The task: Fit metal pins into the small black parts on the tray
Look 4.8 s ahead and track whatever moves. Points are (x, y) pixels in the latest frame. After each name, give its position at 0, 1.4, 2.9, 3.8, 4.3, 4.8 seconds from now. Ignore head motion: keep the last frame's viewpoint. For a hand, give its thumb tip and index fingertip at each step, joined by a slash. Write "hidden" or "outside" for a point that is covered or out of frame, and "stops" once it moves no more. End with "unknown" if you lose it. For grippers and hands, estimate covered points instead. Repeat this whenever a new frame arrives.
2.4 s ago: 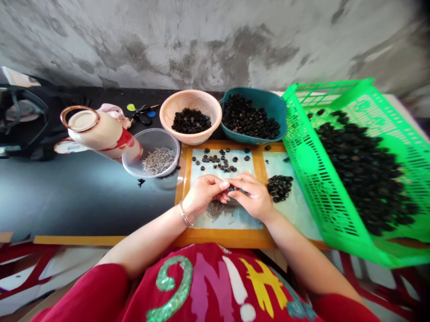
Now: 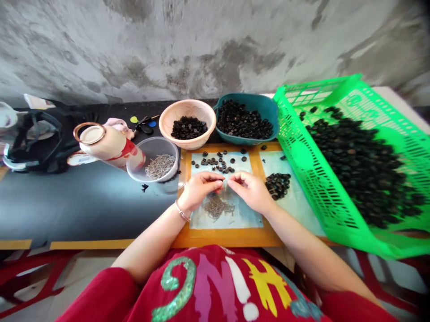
small round black part: hidden hidden (231, 179) (231, 186) stops
right hand: (227, 182)/(229, 184) (252, 183)/(249, 178) (229, 183)/(230, 176) (230, 188)/(229, 183) (230, 189)/(230, 185) (227, 193)/(230, 188)

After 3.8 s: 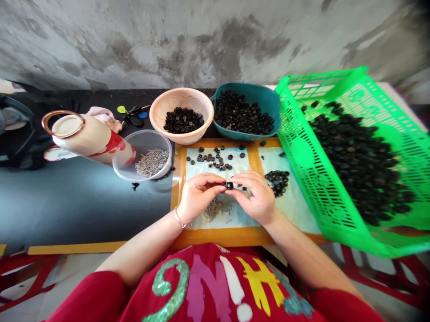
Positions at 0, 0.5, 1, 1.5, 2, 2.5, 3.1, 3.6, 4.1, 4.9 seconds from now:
small round black part: (230, 185) (230, 186) (230, 188) (226, 186) (227, 192) (225, 195) (225, 195) stops
left hand: (226, 187)/(225, 182) (227, 188)/(227, 184) (229, 188)/(226, 186) (226, 186)/(222, 187) (228, 187)/(223, 192) (230, 188)/(222, 196) (229, 189)/(223, 196) (229, 188)/(222, 195) (229, 186)/(225, 194) (230, 187)/(227, 195)
right hand: (228, 188)/(228, 182) (229, 189)/(229, 185) (226, 193)/(229, 188) (226, 193)/(225, 184) (225, 196)/(222, 182) (223, 199)/(217, 188) (222, 200)/(219, 191) (222, 198)/(224, 196) (224, 197)/(226, 195) (226, 196)/(231, 194)

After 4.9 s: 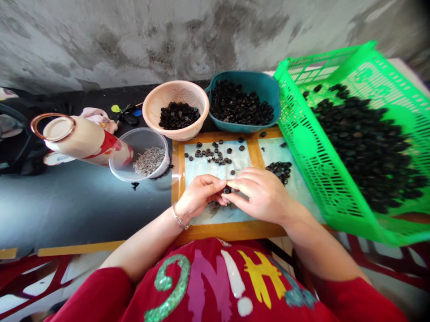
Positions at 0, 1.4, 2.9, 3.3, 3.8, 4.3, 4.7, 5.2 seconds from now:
left hand: (228, 182)/(227, 191) (225, 188)/(225, 191) (233, 199)/(232, 174) (232, 197)/(234, 176) (230, 190)/(230, 190) (226, 183)/(226, 179) (225, 183)/(223, 177) (225, 187)/(223, 184)
right hand: (225, 192)/(230, 189) (227, 196)/(226, 189) (227, 191)/(226, 185) (228, 191)/(228, 189) (231, 197)/(226, 188) (228, 188)/(222, 177) (228, 186)/(222, 176) (226, 191)/(219, 179)

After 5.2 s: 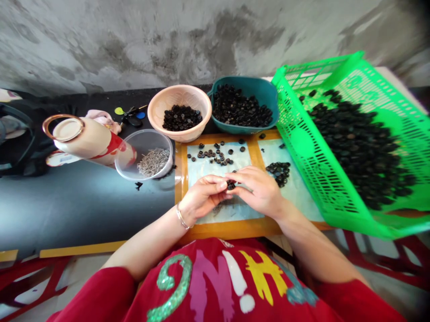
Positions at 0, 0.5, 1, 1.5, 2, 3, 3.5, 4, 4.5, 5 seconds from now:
small round black part: (231, 185) (233, 188) (232, 187) (233, 188) (244, 183) (235, 187) (230, 186) (232, 188) (233, 187) (320, 151)
left hand: (229, 185)/(227, 182) (234, 187)/(233, 190) (239, 197)/(235, 178) (238, 196)/(239, 186) (232, 185)/(231, 172) (232, 186)/(234, 186) (228, 186)/(231, 187) (229, 187)/(232, 193) (231, 185)/(233, 186) (215, 168)/(216, 167)
right hand: (229, 189)/(223, 177) (230, 193)/(225, 184) (231, 189)/(229, 185) (234, 188)/(229, 187) (240, 187)/(239, 180) (230, 192)/(231, 184) (227, 190)/(226, 183) (229, 190)/(225, 186) (236, 188)/(230, 184) (322, 157)/(289, 145)

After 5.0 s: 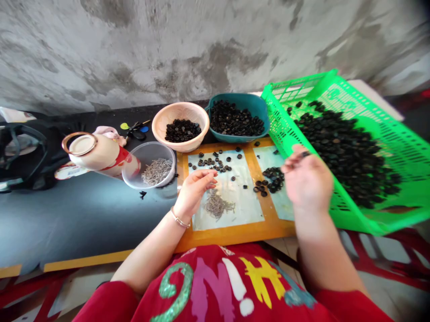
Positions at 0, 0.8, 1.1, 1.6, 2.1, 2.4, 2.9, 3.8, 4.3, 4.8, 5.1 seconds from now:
small black disc: hidden hidden hidden (208, 173) (216, 175) (217, 175) (218, 177) (224, 182) (225, 186) (226, 181) (221, 176)
left hand: (214, 174)/(216, 173) (213, 175)/(213, 172) (210, 172)/(212, 166) (212, 175)/(213, 171) (220, 178)/(218, 174) (221, 178)/(218, 174) (222, 180)/(221, 174) (226, 186)/(227, 178) (224, 189)/(231, 183) (228, 185)/(227, 179) (223, 179)/(221, 172)
right hand: (307, 160)/(280, 151) (235, 204)/(236, 207) (236, 205)/(234, 204) (233, 202)/(234, 206) (231, 200)/(229, 204) (230, 201)/(226, 205) (230, 195)/(230, 197) (228, 182)/(224, 173) (230, 185)/(222, 178) (229, 181)/(228, 173) (247, 181)/(245, 174)

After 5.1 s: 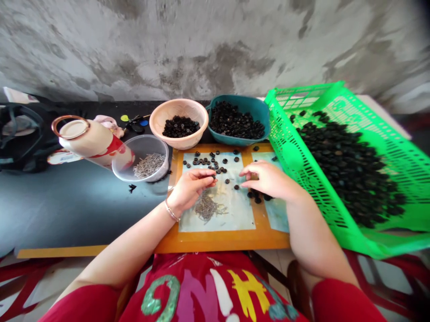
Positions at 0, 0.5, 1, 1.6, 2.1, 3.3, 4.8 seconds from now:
small round black part: hidden hidden hidden (223, 179) (222, 177) (223, 187) (220, 191)
left hand: (215, 179)/(214, 173) (217, 181)/(215, 174) (217, 182)/(216, 177) (217, 182)/(216, 178) (213, 178)/(211, 172) (218, 188)/(217, 183) (220, 186)/(217, 189)
right hand: (241, 184)/(240, 178) (254, 187)/(253, 190) (251, 182)/(251, 186) (220, 182)/(222, 178) (222, 182)/(222, 174) (223, 190)/(220, 186) (219, 195)/(223, 190)

